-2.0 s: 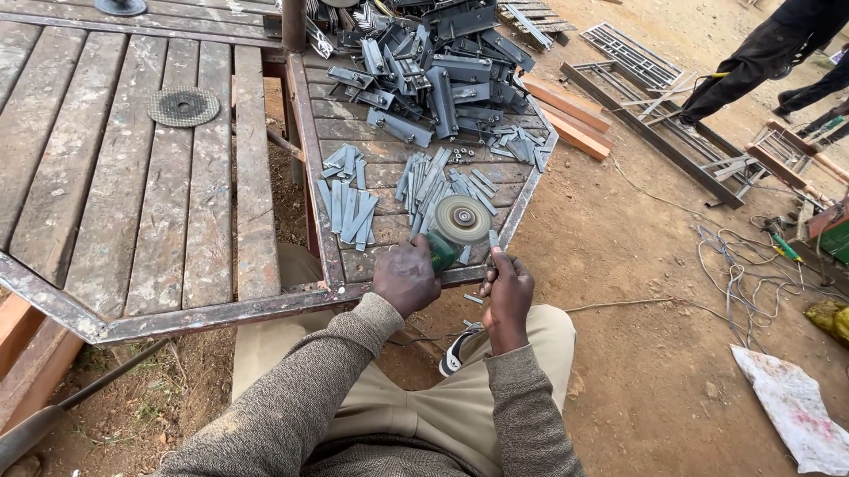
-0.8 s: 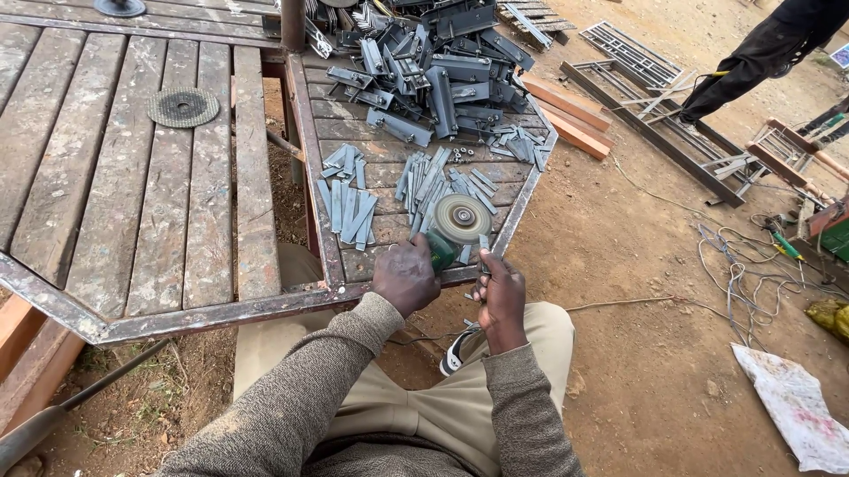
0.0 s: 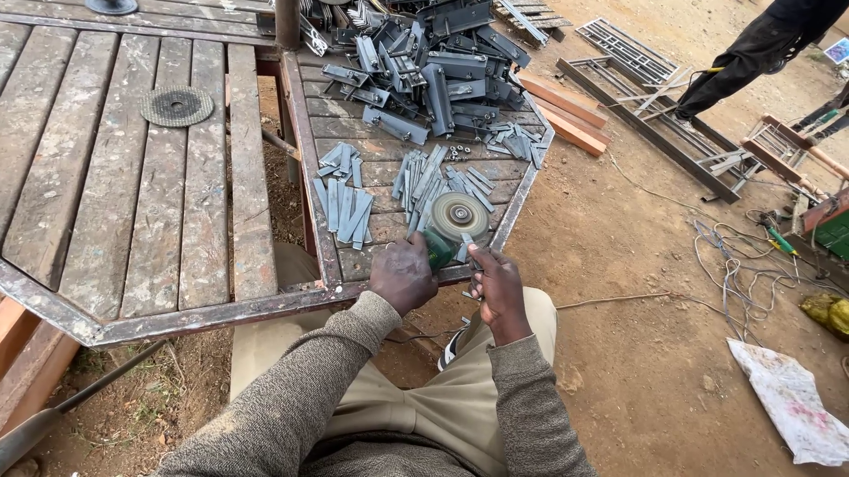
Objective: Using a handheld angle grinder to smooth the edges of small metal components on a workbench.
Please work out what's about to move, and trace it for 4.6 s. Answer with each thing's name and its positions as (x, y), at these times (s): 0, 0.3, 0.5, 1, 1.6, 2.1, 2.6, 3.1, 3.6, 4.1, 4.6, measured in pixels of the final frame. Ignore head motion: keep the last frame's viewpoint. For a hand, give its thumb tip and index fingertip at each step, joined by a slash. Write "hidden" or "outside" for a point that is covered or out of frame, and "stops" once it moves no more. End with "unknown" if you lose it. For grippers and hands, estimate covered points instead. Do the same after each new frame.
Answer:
flat grey metal strip: (472, 249) (477, 246) (486, 240) (486, 236) (490, 231) (501, 235) (496, 236) (492, 235) (492, 245) (397, 236) hidden
left hand: (439, 279)/(413, 252) (437, 280)/(414, 252) (438, 279)/(414, 250) (437, 279)/(414, 251) (436, 279)/(413, 251) (436, 278)/(412, 249) (436, 279)/(413, 250) (436, 280)/(413, 249) (436, 280)/(412, 250) (429, 268)/(421, 266) (436, 262)/(424, 267)
right hand: (470, 243)/(472, 261) (475, 241)/(477, 258) (483, 241)/(482, 255) (472, 243)/(487, 259) (484, 237)/(486, 254) (505, 233)/(494, 240) (507, 234)/(503, 235) (495, 238)/(492, 232) (496, 244)/(495, 241) (407, 245)/(411, 226) (358, 156)/(364, 156)

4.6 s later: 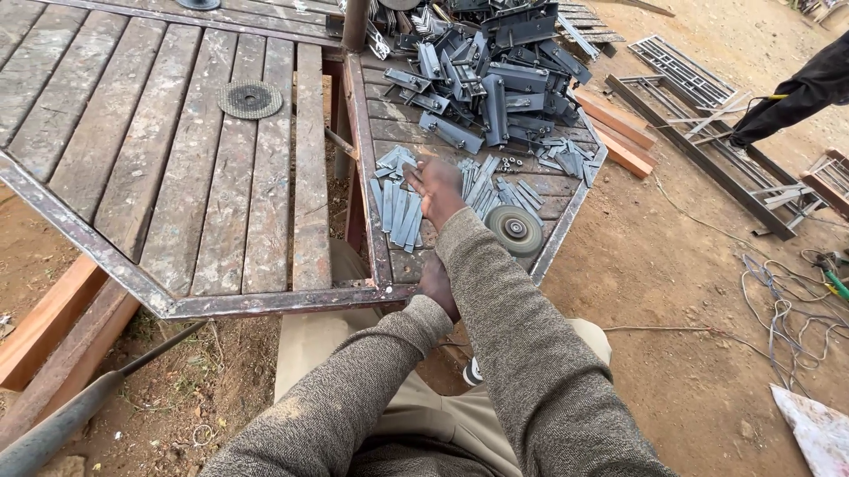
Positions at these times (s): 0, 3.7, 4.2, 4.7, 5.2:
black smartphone: hidden outside (819, 451) (784, 438) (785, 455)
left hand: (483, 272)/(469, 275) (488, 282)/(470, 254) stops
right hand: (417, 159)/(421, 159) outside outside/(842, 472) outside/(816, 450) outside/(793, 426)

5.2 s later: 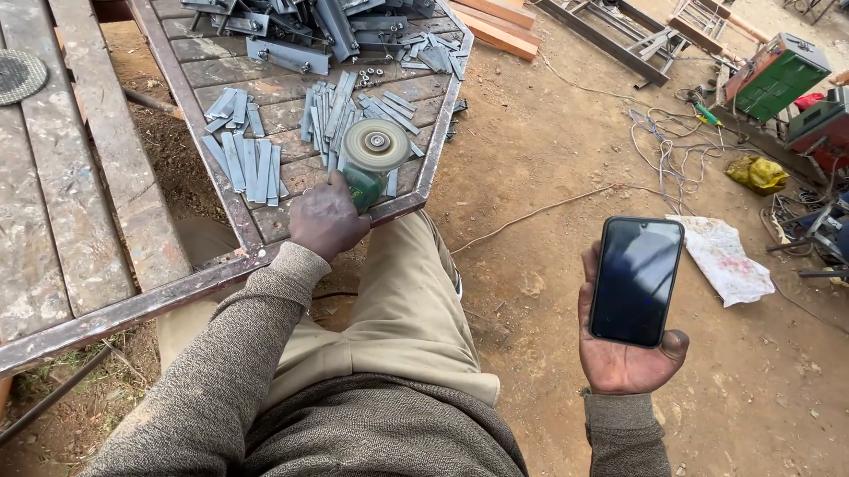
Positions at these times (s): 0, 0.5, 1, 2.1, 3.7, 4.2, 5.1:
black smartphone: (635, 281) (591, 308) (579, 319) hidden hidden hidden hidden
right hand: (667, 332)/(641, 253) (636, 308)/(584, 261) (617, 320)/(565, 273) (490, 436)/(477, 410) unknown

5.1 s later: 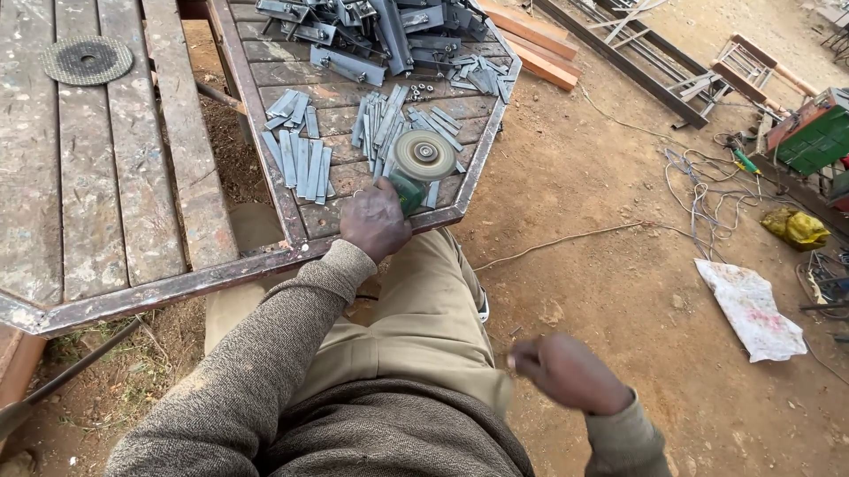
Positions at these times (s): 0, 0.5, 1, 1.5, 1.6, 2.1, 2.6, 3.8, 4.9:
flat grey metal strip: hidden hidden (457, 170) (498, 157) (488, 153) (464, 171) (481, 171) (493, 174) (487, 160)
left hand: (395, 215)/(383, 188) (399, 221)/(376, 195) (407, 224)/(377, 196) stops
right hand: (505, 357)/(507, 352) (426, 192)/(446, 197) (458, 185)/(460, 185) (491, 154)/(486, 149) (477, 151)/(474, 146) (451, 170)/(444, 166) (471, 168)/(464, 167) (489, 170)/(486, 167) (479, 157)/(477, 158)

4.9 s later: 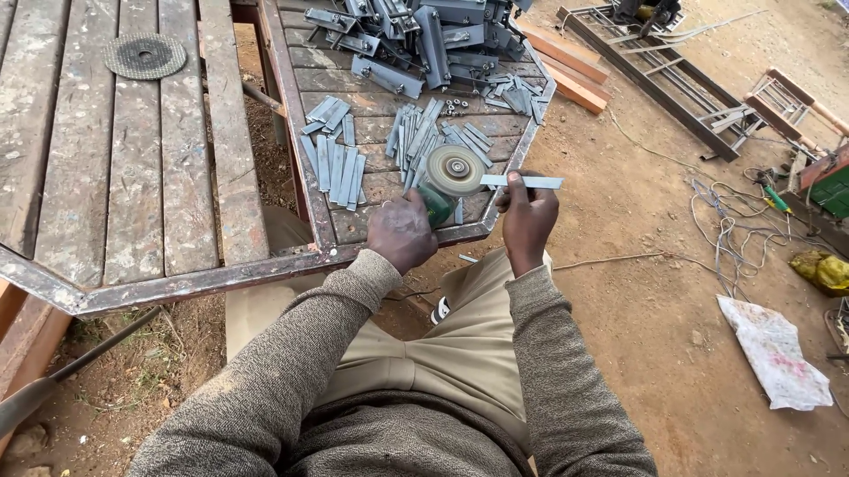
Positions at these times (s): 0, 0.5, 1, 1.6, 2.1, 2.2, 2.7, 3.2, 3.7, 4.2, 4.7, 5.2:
flat grey metal strip: (521, 182) (518, 185) (516, 184) (502, 194) (512, 197) (515, 187) (503, 194) (511, 192) (496, 186) (493, 191) (509, 196) (499, 199)
right hand: (514, 178)/(511, 178) (508, 176)/(500, 178) (508, 179)/(507, 165) (504, 194)/(506, 188) (522, 196)/(520, 194) (523, 193)/(522, 187) (510, 205)/(510, 202) (513, 205)/(517, 187) (508, 196)/(497, 188) (506, 201)/(496, 189) (513, 200)/(505, 195) (510, 207)/(507, 199)

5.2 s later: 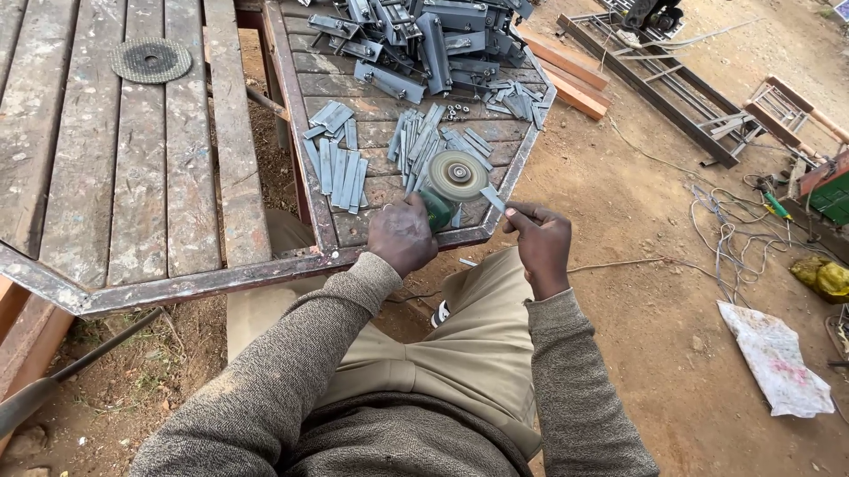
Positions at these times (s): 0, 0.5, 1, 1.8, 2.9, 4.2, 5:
flat grey metal strip: (499, 203) (497, 198) (500, 196) (504, 192) (499, 180) (527, 191) (527, 190)
right hand: (509, 211)/(507, 203) (506, 201)/(502, 203) (513, 201)/(509, 207) (508, 197)/(515, 196) (505, 187)/(494, 195) (529, 190)/(536, 195) (527, 186)/(539, 192)

